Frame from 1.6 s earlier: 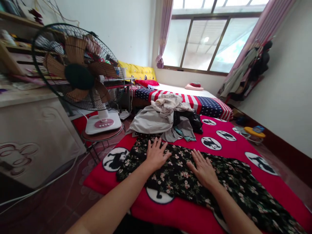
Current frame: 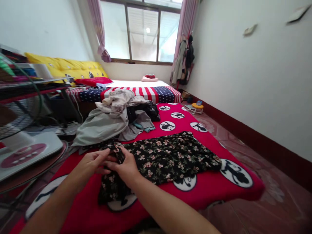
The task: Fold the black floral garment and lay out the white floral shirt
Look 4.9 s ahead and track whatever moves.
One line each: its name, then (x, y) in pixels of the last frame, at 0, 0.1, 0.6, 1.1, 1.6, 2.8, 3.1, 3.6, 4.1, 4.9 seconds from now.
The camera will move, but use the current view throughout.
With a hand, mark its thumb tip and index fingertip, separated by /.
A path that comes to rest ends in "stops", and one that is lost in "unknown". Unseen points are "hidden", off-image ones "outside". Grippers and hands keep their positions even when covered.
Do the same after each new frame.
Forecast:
black floral garment: (163, 160) (166, 161) (175, 160) (180, 157) (177, 159) (180, 155) (179, 156) (183, 155) (184, 157) (184, 160)
right hand: (102, 165)/(109, 149) (114, 158)/(115, 151) (184, 138)/(183, 135) (194, 143)/(195, 139) (186, 143)/(184, 136) (209, 159)/(215, 164) (215, 158)/(217, 159) (147, 154)/(157, 147) unknown

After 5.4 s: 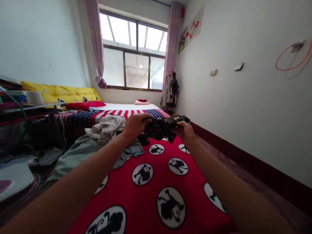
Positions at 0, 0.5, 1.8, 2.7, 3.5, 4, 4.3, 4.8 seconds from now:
black floral garment: (162, 127) (160, 172) (169, 175) (164, 132) stops
left hand: (148, 121)/(152, 118) (142, 195)/(150, 193) (152, 186)/(153, 185) (158, 139)/(159, 138) (157, 163)/(154, 155) (150, 175)/(148, 166) stops
right hand: (177, 124)/(177, 122) (182, 183)/(183, 180) (192, 173)/(191, 162) (176, 137)/(175, 135) (171, 155)/(176, 151) (171, 163)/(176, 157) stops

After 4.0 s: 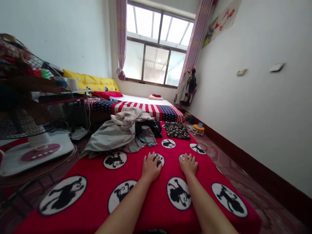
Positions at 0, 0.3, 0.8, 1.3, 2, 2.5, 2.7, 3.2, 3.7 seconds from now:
white floral shirt: (130, 117) (130, 117) (130, 117) (130, 117) (133, 114) (160, 154) (160, 157) (159, 155) (160, 159)
left hand: (161, 163)/(159, 155) (161, 163)/(159, 155) (161, 163)/(159, 155) (140, 147)/(142, 138) (142, 118)/(141, 116) (158, 166)/(162, 164) (138, 162)/(143, 157) (135, 161)/(139, 157) (136, 161)/(138, 153)
right hand: (181, 157)/(186, 153) (181, 156)/(186, 153) (181, 156)/(186, 153) (181, 156)/(186, 153) (181, 156)/(186, 153) (185, 154)/(187, 153) (188, 153)/(186, 153) (158, 178)/(158, 166) (186, 176)/(182, 177)

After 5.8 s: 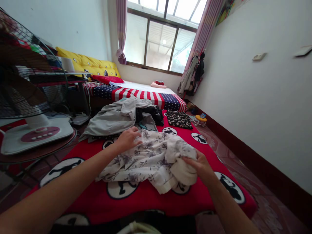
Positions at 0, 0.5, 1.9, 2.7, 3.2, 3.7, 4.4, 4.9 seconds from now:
white floral shirt: (152, 159) (145, 171) (152, 160) (147, 172) (149, 175) (165, 154) (164, 152) (171, 143)
right hand: (183, 159)/(181, 153) (171, 185)/(169, 161) (190, 161)/(187, 160) (163, 148)/(162, 145) (170, 152)/(171, 151) unknown

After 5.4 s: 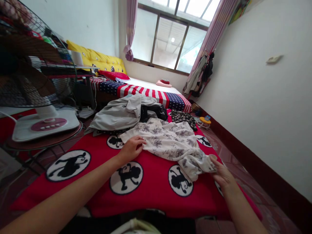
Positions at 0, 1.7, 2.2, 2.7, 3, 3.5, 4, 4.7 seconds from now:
white floral shirt: (168, 143) (147, 151) (170, 158) (162, 160) (159, 158) (160, 159) (162, 154) (160, 154)
left hand: (144, 146)/(147, 145) (91, 150)/(85, 140) (132, 146)/(130, 134) (112, 171)/(107, 177) (119, 140)/(121, 138) (131, 131)/(135, 127) (138, 123)/(137, 119) (138, 128)/(140, 125)
right hand: (212, 152)/(211, 154) (193, 159)/(188, 152) (222, 164)/(220, 158) (202, 164)/(193, 152) (176, 158)/(170, 152) (160, 161)/(154, 159) stops

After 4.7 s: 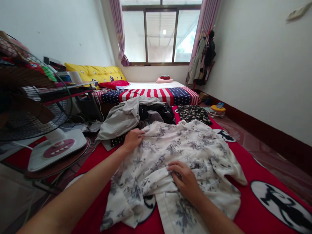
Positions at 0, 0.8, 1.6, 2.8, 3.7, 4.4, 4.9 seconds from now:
white floral shirt: (173, 162) (173, 166) (163, 171) (163, 165) (162, 173) (167, 174) (167, 159)
left hand: (143, 136)/(145, 131) (118, 216)/(130, 197) (107, 169)/(106, 166) (171, 179)/(178, 175) (181, 203)/(186, 189) (153, 137)/(151, 129) (156, 135)/(154, 128)
right hand: (174, 172)/(167, 171) (202, 230)/(199, 224) (202, 164)/(204, 166) (251, 156)/(249, 146) (217, 183)/(211, 176) (204, 145)/(204, 148) (189, 119)/(192, 116)

